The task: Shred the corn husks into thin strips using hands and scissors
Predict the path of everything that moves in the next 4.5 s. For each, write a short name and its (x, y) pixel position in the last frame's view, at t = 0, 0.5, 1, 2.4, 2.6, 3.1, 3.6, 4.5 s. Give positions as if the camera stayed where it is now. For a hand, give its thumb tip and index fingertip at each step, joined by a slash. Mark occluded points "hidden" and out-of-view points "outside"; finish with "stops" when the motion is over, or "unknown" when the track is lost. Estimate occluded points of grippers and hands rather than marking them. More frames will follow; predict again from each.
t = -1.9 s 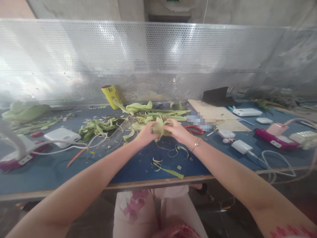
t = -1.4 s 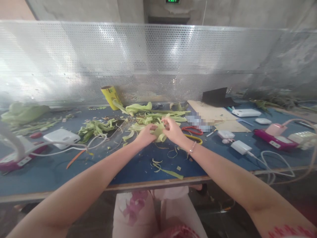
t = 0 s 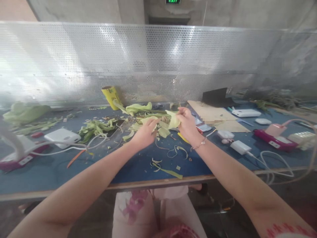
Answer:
pale green corn husk bundle: (173, 120) (161, 132) (156, 128) (162, 123) (160, 123) (158, 124) (139, 120) (141, 118)
left hand: (157, 131)/(161, 122) (159, 138)/(158, 134) unknown
right hand: (177, 118)/(178, 110) (165, 131)/(160, 124) (159, 136)/(152, 131) (171, 121)/(170, 121) (171, 120)/(171, 122) (161, 128)/(161, 129) (161, 126)/(164, 125) (169, 123)/(168, 126)

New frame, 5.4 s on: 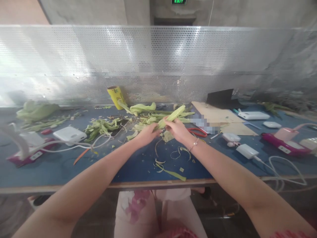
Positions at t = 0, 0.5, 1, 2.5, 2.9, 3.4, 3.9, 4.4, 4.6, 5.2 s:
pale green corn husk bundle: (170, 118) (170, 117) (170, 120) (171, 123) (162, 112) (155, 118) (164, 120) (163, 116) (163, 115) (172, 129)
thin brownish tying strip: hidden (156, 148) (156, 148) (156, 148) (156, 148) (151, 140) (159, 130) (158, 128) (159, 127) hidden
left hand: (162, 131)/(158, 133) (166, 132)/(165, 135) (166, 134)/(165, 138) (164, 125)/(164, 135) (158, 120)/(152, 127) (154, 127)/(150, 129) (160, 125)/(156, 132) (155, 123)/(155, 129) (154, 122)/(155, 129) (160, 137)/(152, 138)
right hand: (163, 121)/(165, 120) (166, 123)/(163, 116) (173, 115)/(174, 106) (184, 102)/(181, 112) (167, 120)/(166, 116) (158, 136)/(160, 138) (160, 130)/(162, 132) (160, 128)/(161, 133) (161, 127)/(160, 130) (160, 129)/(161, 133)

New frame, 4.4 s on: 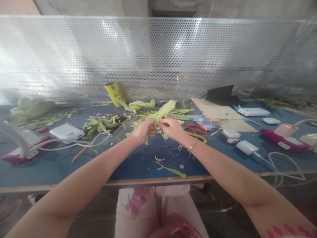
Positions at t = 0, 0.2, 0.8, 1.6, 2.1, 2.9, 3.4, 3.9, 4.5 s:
pale green corn husk bundle: (162, 112) (163, 111) (171, 126) (173, 127) (173, 125) (170, 116) (166, 111) stops
left hand: (154, 120)/(154, 126) (153, 119)/(154, 127) (160, 134)/(151, 135) (161, 131)/(155, 135) (163, 128)/(162, 129) (164, 125)/(162, 130) (159, 121)/(159, 128) (159, 120)/(159, 125) (158, 121)/(157, 127)
right hand: (159, 125)/(161, 130) (160, 124)/(159, 127) (159, 126)/(160, 130) (159, 128)/(155, 127) unknown

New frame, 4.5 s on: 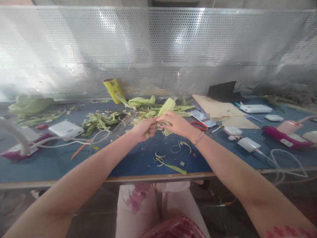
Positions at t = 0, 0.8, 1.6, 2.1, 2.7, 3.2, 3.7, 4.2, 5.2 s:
pale green corn husk bundle: (165, 110) (167, 110) (168, 111) (157, 114) (162, 115) (162, 116) (159, 122) (158, 122) (162, 115)
left hand: (158, 117)/(157, 123) (159, 121)/(159, 123) (161, 119)/(156, 121) (161, 119)/(157, 121) (161, 120)/(157, 122) (161, 122)/(157, 122) (160, 127)/(159, 124) (161, 127)/(160, 124) (157, 115)/(153, 122)
right hand: (161, 127)/(157, 123) (162, 117)/(161, 119) (162, 117)/(164, 117) (162, 118)/(160, 120) (162, 122)/(162, 124) (162, 120)/(163, 122) (163, 122)/(160, 125) (164, 122)/(163, 126) (160, 121)/(164, 121)

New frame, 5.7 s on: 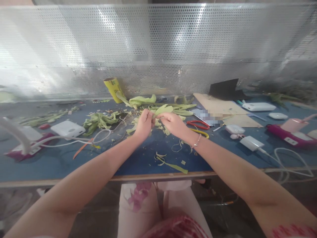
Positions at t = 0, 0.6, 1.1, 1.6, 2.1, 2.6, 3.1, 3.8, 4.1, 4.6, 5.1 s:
pale green corn husk bundle: (162, 111) (162, 111) (163, 111) (163, 117) (158, 125) (169, 127) (166, 130) (160, 128) (161, 129) (166, 131) (166, 131)
left hand: (152, 112)/(151, 118) (151, 111)/(150, 116) (152, 112)/(151, 116) (156, 118)/(154, 120) (159, 121)/(155, 123) (161, 129)/(163, 123) (163, 126)/(162, 125) (162, 120)/(159, 121) (164, 122)/(161, 121) (166, 123)/(164, 123) (165, 121)/(164, 122)
right hand: (162, 120)/(155, 120) (163, 122)/(154, 118) (163, 123)/(155, 120) (165, 118)/(168, 121) (164, 122)/(166, 125) (168, 113)/(169, 116) (166, 115)/(168, 117) (163, 119)/(165, 121) (163, 119)/(165, 122) (164, 117)/(164, 119) (164, 117)/(165, 116)

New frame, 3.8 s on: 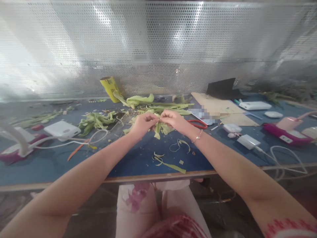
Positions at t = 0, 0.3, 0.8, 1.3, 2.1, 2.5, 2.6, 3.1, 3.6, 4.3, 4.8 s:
pale green corn husk bundle: (158, 128) (158, 129) (164, 131) (163, 130) (162, 130) (162, 128) (161, 128) (161, 129) (161, 128) (161, 127) (161, 124)

